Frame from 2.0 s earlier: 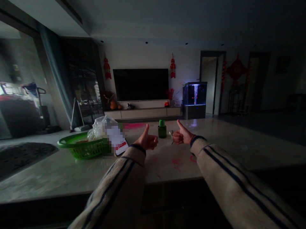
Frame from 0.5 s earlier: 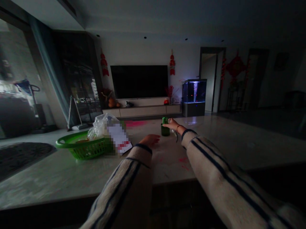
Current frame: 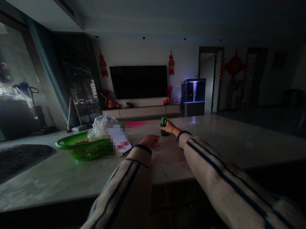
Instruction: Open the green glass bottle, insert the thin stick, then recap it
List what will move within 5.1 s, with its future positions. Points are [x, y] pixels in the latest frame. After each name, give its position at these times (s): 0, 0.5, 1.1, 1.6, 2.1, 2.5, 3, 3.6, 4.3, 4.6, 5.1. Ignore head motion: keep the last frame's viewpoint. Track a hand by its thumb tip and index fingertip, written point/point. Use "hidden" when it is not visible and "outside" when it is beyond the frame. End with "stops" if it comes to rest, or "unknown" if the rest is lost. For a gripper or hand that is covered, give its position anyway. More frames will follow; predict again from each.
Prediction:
green glass bottle: [164, 130] [165, 129] [168, 130] [170, 131] [169, 134] [167, 135] [166, 135] [164, 134] [165, 136] stops
shiny green bottle cap: [164, 121] [166, 119] [167, 118] [170, 118] [169, 121] [169, 122] [167, 124] [164, 125] [170, 127] stops
left hand: [159, 135]/[160, 137] [158, 136]/[160, 138] [159, 135]/[160, 137] [164, 137]/[162, 136] [168, 141]/[164, 133] [169, 140]/[164, 135] [171, 140]/[162, 127] [170, 140]/[163, 129] [169, 144]/[164, 132] stops
right hand: [160, 129]/[165, 123] [161, 128]/[165, 122] [163, 129]/[168, 121] [165, 129]/[170, 121] [165, 132]/[169, 124] [164, 132]/[168, 126] [161, 133]/[166, 128] [163, 130]/[163, 129] [169, 120]/[170, 123] [167, 124]/[172, 127] [168, 124]/[170, 126]

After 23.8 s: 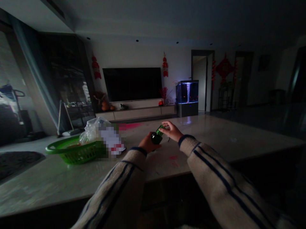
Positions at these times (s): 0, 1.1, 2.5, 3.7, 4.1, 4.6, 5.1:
shiny green bottle cap: [160, 131] [160, 131] [160, 130] [162, 128] [167, 131] [173, 135] [175, 134]
right hand: [160, 130]/[162, 124] [161, 127]/[163, 124] [160, 130]/[161, 125] [162, 127]/[164, 124] [166, 130]/[167, 126] [171, 133]/[171, 132] [175, 132]/[175, 131]

